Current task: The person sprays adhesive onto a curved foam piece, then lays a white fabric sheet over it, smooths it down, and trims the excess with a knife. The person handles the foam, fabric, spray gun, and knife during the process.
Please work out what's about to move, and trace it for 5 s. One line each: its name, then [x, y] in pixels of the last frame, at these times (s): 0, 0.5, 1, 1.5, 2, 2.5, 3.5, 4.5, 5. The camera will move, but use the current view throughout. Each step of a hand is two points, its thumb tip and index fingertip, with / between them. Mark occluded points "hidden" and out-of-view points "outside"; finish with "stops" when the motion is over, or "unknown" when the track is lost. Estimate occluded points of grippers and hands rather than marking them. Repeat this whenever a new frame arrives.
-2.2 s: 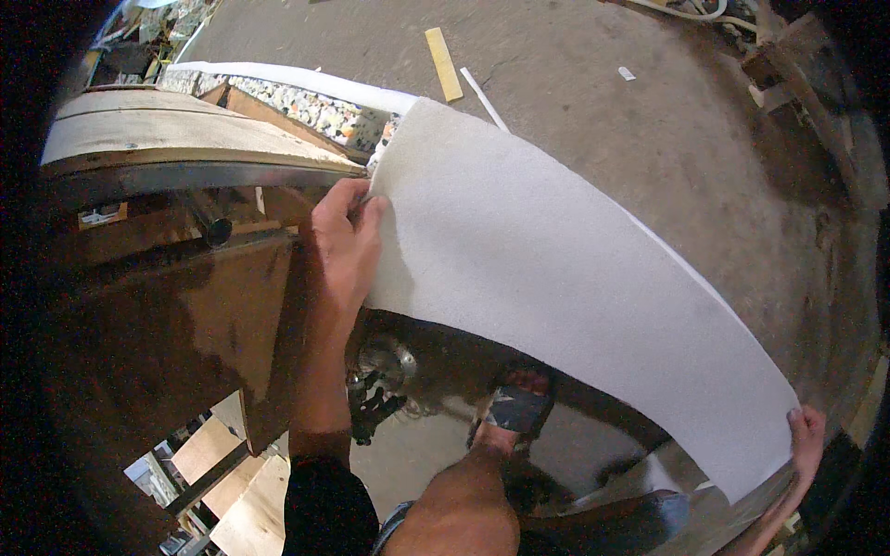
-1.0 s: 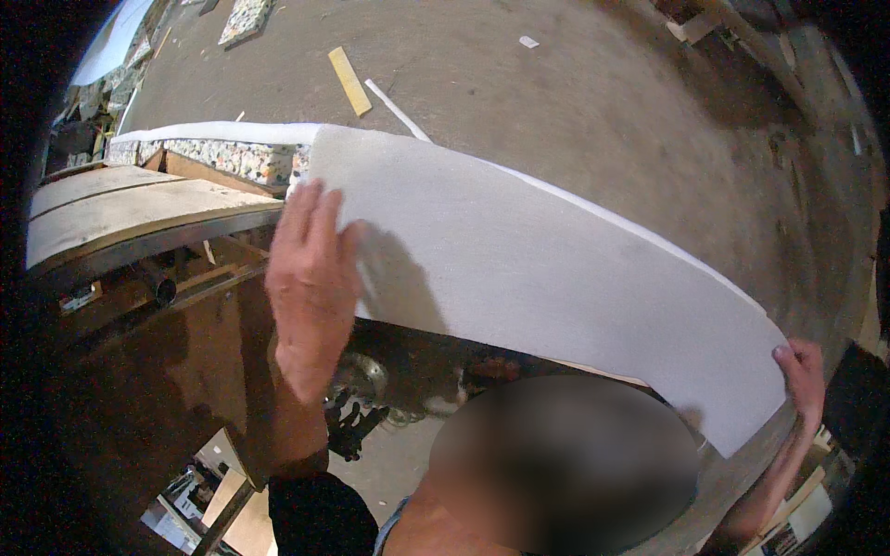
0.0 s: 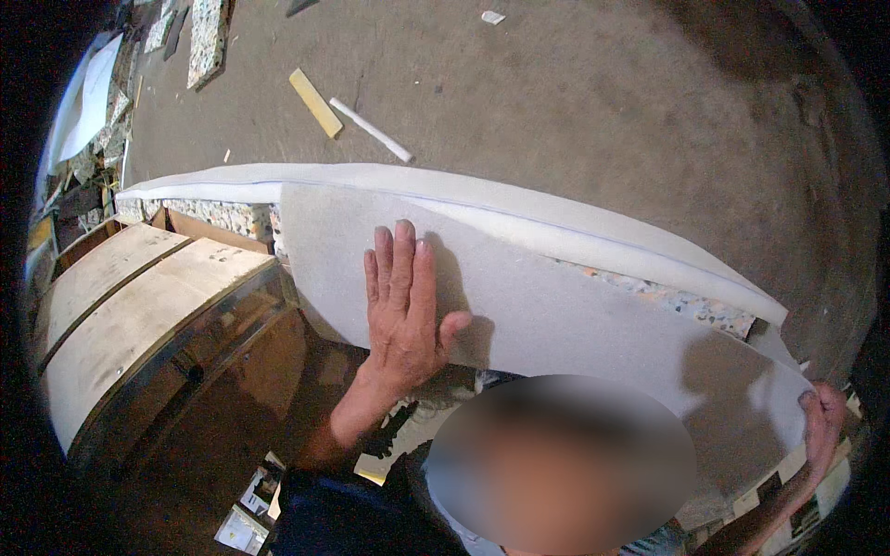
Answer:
white fabric sheet: [556, 322] [550, 320] [548, 324] [567, 328] [597, 323] [596, 312] [541, 303] [538, 329] [538, 313]
left hand: [466, 316]/[420, 246] [513, 328]/[459, 251] [492, 273]/[441, 193] [512, 272]/[498, 235] [515, 245]/[500, 229] [519, 229]/[503, 218] [448, 274]/[430, 235] [503, 325]/[468, 246] [540, 337]/[508, 264]
right hand: [805, 406]/[807, 394] [834, 410]/[843, 394] [844, 394]/[851, 381] [819, 384]/[820, 382] [785, 349]/[783, 360] [780, 335]/[780, 348] [791, 359]/[795, 354] [808, 386]/[809, 390] [819, 370]/[818, 381]

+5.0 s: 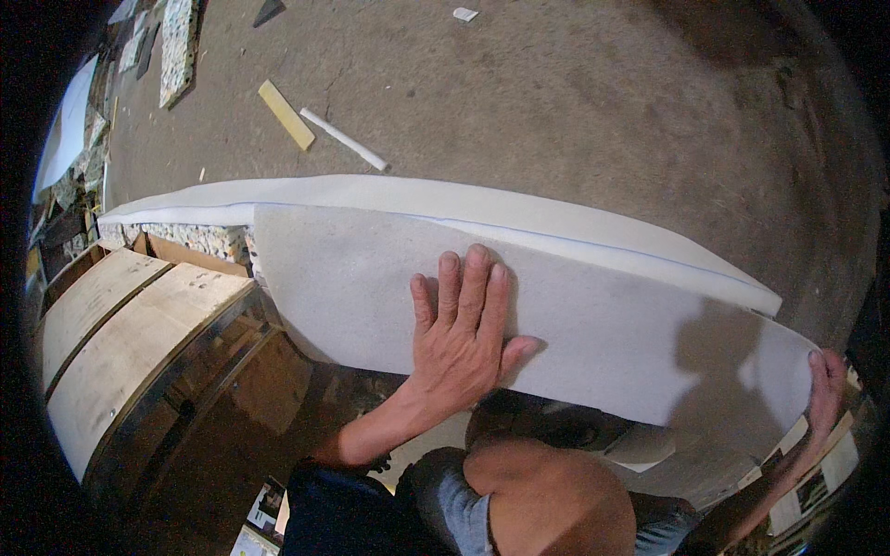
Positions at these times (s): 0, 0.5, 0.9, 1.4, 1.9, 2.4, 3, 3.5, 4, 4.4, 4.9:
white fabric sheet: [528, 317] [529, 313] [583, 320] [620, 325] [622, 315] [634, 315] [617, 311] [641, 317] [557, 271] [523, 232] [595, 291]
left hand: [532, 344]/[494, 271] [534, 324]/[492, 250] [549, 337]/[524, 261] [569, 340]/[552, 265] [603, 346]/[607, 267] [642, 349]/[652, 279] [659, 359]/[678, 293] [687, 339]/[719, 287] [603, 374]/[624, 354] [556, 414]/[558, 405] [631, 384]/[648, 375]
right hand: [817, 357]/[816, 367] [800, 346]/[799, 351] [783, 335]/[781, 343] [778, 346]/[775, 349] [773, 316]/[776, 323] [770, 317]/[772, 327] [769, 305]/[773, 308] [793, 324]/[804, 324] [705, 367]/[700, 352] [750, 366]/[749, 345] [764, 359]/[758, 346]

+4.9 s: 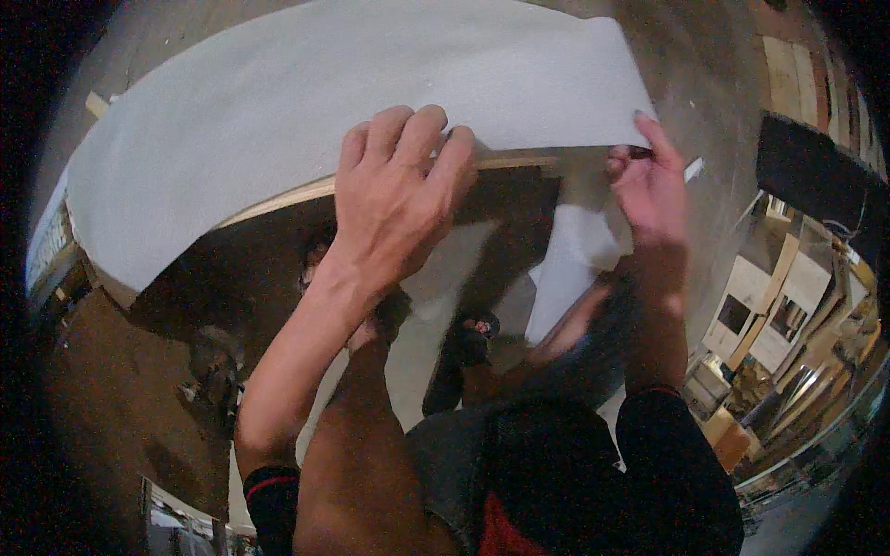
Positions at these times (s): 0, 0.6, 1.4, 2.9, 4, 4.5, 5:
white fabric sheet: [355, 90] [379, 79] [376, 93] [365, 89] [337, 106] [332, 105] [310, 113]
left hand: [451, 175]/[457, 142] [453, 152]/[467, 131] [460, 180]/[484, 156] [484, 197]/[496, 178] [408, 199]/[422, 177] [413, 208]/[422, 189] [286, 200]/[288, 179]
right hand: [640, 117]/[627, 115] [573, 174]/[579, 179] [560, 166]/[550, 146] [532, 188]/[530, 145] [480, 181]/[471, 163] [471, 192]/[459, 168] [411, 188]/[408, 162]

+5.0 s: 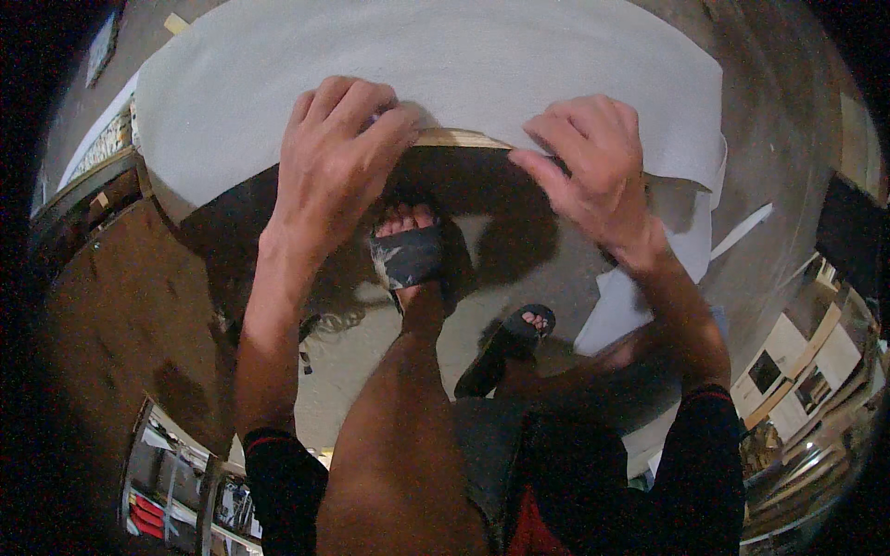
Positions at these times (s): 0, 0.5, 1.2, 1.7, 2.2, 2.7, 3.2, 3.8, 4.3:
white fabric sheet: [445, 58] [438, 67] [450, 76] [401, 64] [370, 66] [365, 65] [381, 72] [396, 78] [389, 70]
left hand: [398, 139]/[408, 118] [438, 149]/[458, 121] [436, 177]/[450, 159] [347, 159]/[343, 129] [293, 156]/[297, 140] [365, 145]/[362, 119] [354, 129]/[353, 113] [369, 184]/[368, 163] [362, 187]/[362, 152]
right hand: [530, 160]/[537, 132] [534, 146]/[541, 135] [528, 167]/[524, 150] [489, 187]/[491, 117] [440, 138]/[438, 113] [442, 120]/[446, 109] [451, 138]/[442, 111] [462, 169]/[441, 141] [466, 202]/[438, 114]

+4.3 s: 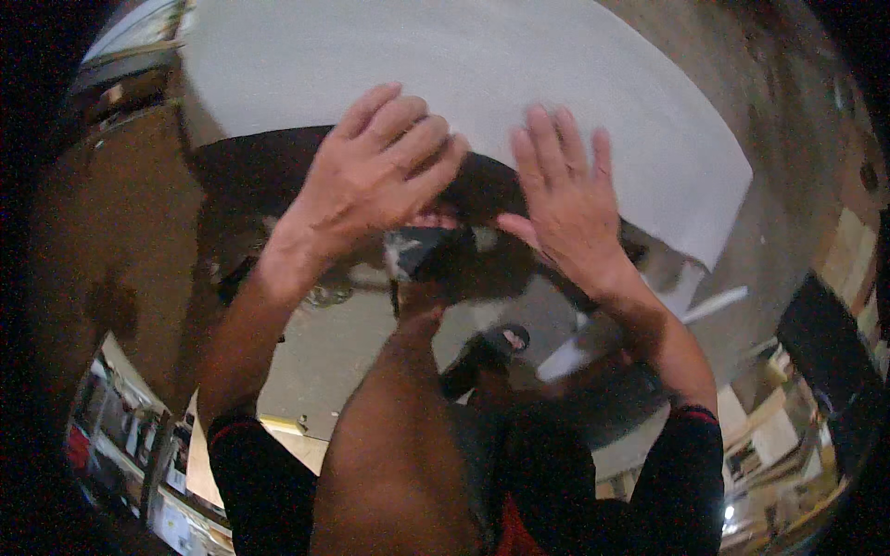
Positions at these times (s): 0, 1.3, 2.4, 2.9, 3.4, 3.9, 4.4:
white fabric sheet: [494, 76] [440, 52] [417, 34] [387, 21] [417, 14] [403, 18] [395, 17]
left hand: [428, 181]/[448, 149] [297, 152]/[300, 135] [213, 139]/[248, 129] [162, 142]/[188, 141] [182, 123]/[204, 123] [188, 129]/[207, 133] [215, 135]/[235, 128]
right hand: [505, 224]/[518, 136] [422, 167]/[427, 133] [265, 82]/outside [245, 66]/outside [239, 58]/outside [217, 28]/outside [242, 53]/outside

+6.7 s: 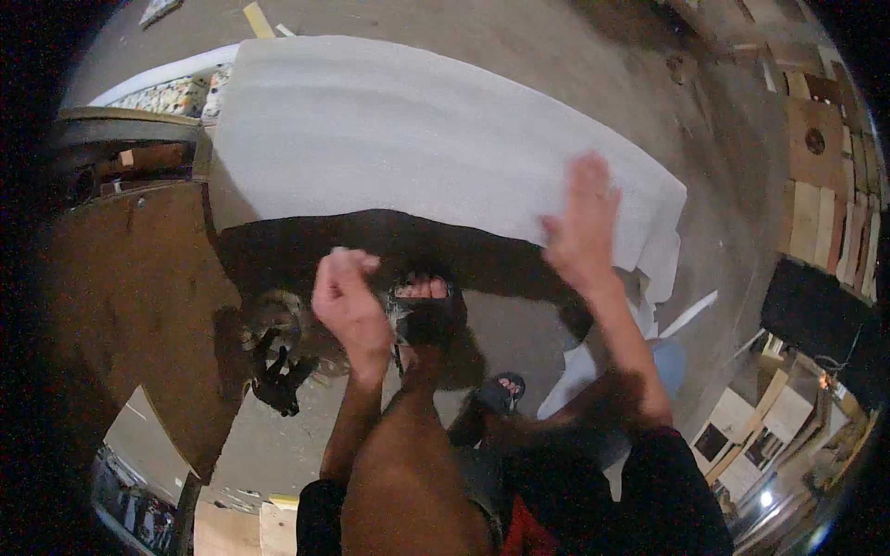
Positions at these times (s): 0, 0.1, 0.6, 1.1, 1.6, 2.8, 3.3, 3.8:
white fabric sheet: [452, 143] [453, 127] [427, 130] [422, 124] [429, 121] [486, 155] stops
left hand: [336, 252]/[361, 260] [377, 211]/[389, 200] [514, 123]/[484, 63] [310, 43]/[237, 49] [318, 99]/[251, 92] unknown
right hand: [533, 219]/[587, 164] [472, 181]/[513, 111] [557, 159]/[583, 111] [584, 162]/[610, 119] [407, 132]/[418, 61] [590, 171]/[628, 148] [573, 158]/[615, 133] [654, 162]/[662, 143]

